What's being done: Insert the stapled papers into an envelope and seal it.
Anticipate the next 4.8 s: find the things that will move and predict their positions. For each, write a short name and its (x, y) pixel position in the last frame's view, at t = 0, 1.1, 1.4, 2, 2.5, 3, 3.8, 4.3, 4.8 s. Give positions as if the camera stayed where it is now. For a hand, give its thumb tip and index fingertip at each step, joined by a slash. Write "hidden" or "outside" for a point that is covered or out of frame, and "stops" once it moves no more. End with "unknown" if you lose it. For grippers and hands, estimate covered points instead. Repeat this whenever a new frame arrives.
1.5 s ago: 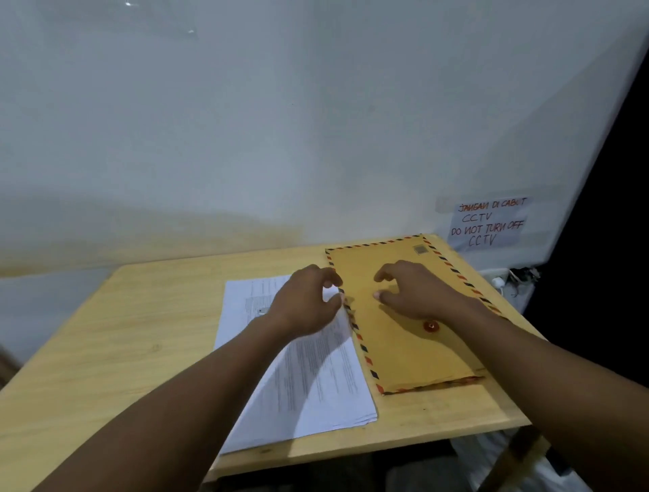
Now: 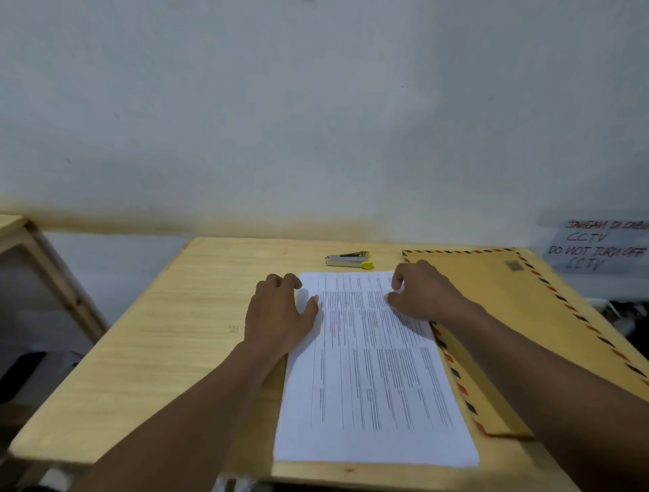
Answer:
stack of white printed papers: (365, 355) (360, 364) (355, 330) (512, 248) (562, 213) (542, 291) outside outside outside
yellow envelope with striped border: (512, 314) (512, 314) (512, 314) (512, 314) (512, 314) (512, 314) (527, 352) (524, 349) (512, 342)
left hand: (315, 298)/(299, 285) (311, 317)/(315, 302) (302, 290)/(317, 278) (427, 248)/(433, 220) (476, 220)/(484, 193) (465, 269)/(473, 259) (525, 449)/(553, 467) (516, 438)/(550, 429) (500, 418)/(513, 397)
right hand: (388, 295)/(397, 290) (400, 312)/(395, 307) (388, 282)/(393, 278) (605, 285)/(606, 270) (606, 299)/(597, 307) (611, 328)/(610, 298) outside outside outside

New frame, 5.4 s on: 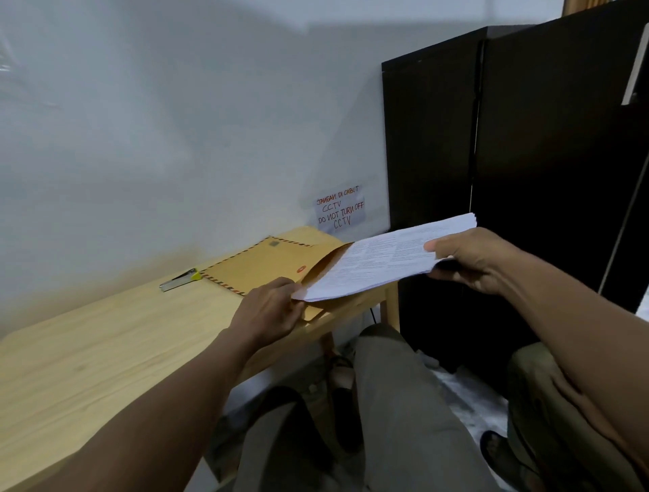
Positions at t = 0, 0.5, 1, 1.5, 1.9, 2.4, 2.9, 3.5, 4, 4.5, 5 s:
stack of white printed papers: (385, 258) (336, 279) (325, 281) (329, 260) hidden hidden hidden hidden hidden hidden hidden
yellow envelope with striped border: (272, 267) (284, 255) (275, 252) (264, 249) (259, 251) (255, 250) (301, 250) (302, 254) (297, 282) (282, 296) (250, 295)
left hand: (303, 304)/(303, 284) (306, 307)/(311, 290) (300, 310)/(302, 290) (301, 310)/(299, 289) (282, 305)/(282, 311) (268, 311)/(271, 299) (256, 297)/(254, 292) (269, 295)/(247, 310) (249, 299)/(245, 297) (231, 286)/(234, 274) (227, 274)/(233, 270)
right hand: (429, 255)/(427, 244) (355, 277)/(353, 270) (349, 271)/(344, 270) (317, 278)/(310, 269) (326, 298)/(321, 282) (302, 290)/(297, 279) (299, 299)/(288, 298) (273, 297)/(275, 284) (278, 284)/(283, 276) (278, 255)/(284, 257) (281, 245)/(285, 250)

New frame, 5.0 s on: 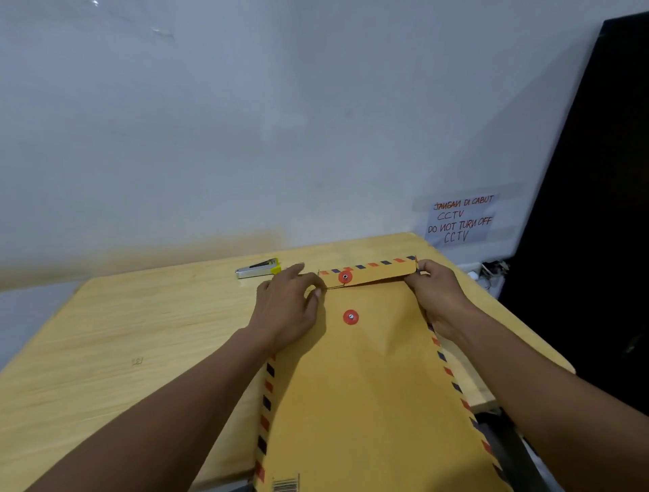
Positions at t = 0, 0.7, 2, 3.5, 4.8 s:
yellow envelope with striped border: (365, 380) (380, 385) (395, 377) (384, 383) (382, 384)
left hand: (317, 290)/(324, 284) (308, 296)/(315, 286) (299, 291)/(309, 287) (351, 318)/(348, 316) (342, 320)/(346, 318)
right hand: (394, 269)/(397, 277) (321, 309)/(325, 298) (386, 312)/(395, 323) (381, 332)/(377, 331) (358, 340)/(345, 333)

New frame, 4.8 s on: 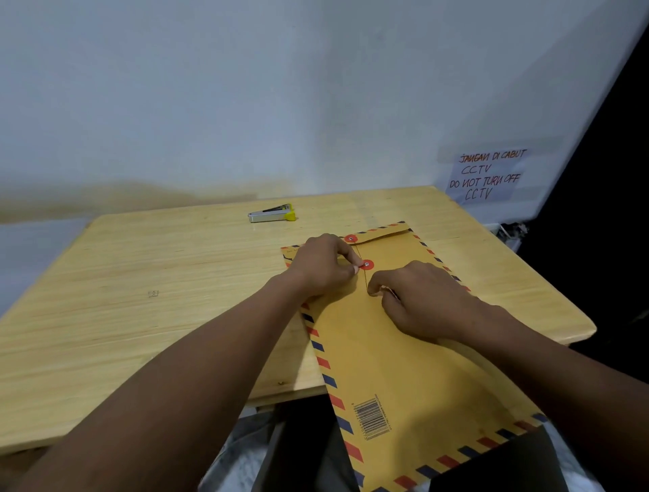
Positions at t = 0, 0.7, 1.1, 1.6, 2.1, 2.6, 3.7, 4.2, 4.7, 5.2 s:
yellow envelope with striped border: (396, 330) (398, 330) (398, 329) (397, 330) (400, 330) (398, 330) (412, 337) stops
left hand: (358, 267)/(362, 265) (364, 267)/(369, 244) (364, 267)/(375, 255) (362, 268)/(367, 250) (358, 271)/(361, 263) (357, 271)/(364, 261) (360, 282)/(350, 256) (367, 282)/(348, 256) (368, 279)/(354, 254) (366, 281)/(347, 254)
right hand: (375, 286)/(362, 279) (431, 276)/(410, 270) (407, 283)/(391, 274) (372, 287)/(362, 284) (413, 274)/(403, 271) (425, 269)/(413, 270) (359, 241)/(364, 240) (360, 248)/(366, 253) (394, 265)/(391, 268) (375, 278)/(373, 284)

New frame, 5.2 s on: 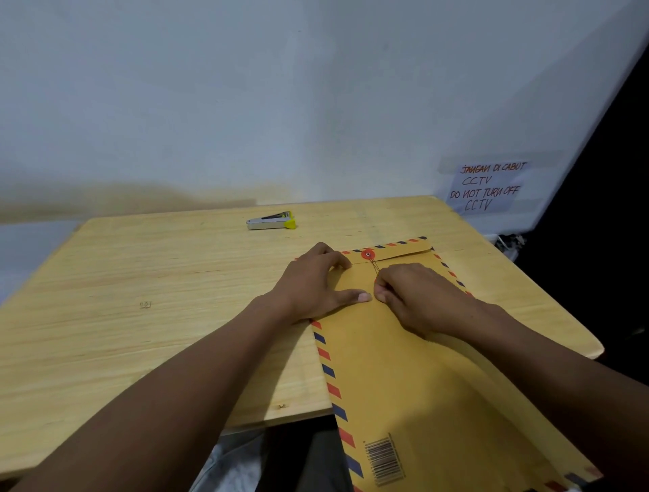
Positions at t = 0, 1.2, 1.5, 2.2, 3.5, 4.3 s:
yellow envelope with striped border: (418, 352) (420, 352) (423, 356) (422, 352) (361, 303) (374, 285)
left hand: (369, 296)/(349, 265) (366, 299)/(345, 265) (367, 299)/(346, 269) (354, 308)/(336, 292) (305, 221)/(297, 216) (290, 242)/(281, 233)
right hand: (378, 292)/(377, 298) (370, 251)/(373, 252) (382, 268)/(383, 270) (449, 299)/(457, 298) (358, 253)/(354, 246) (369, 268)/(363, 252)

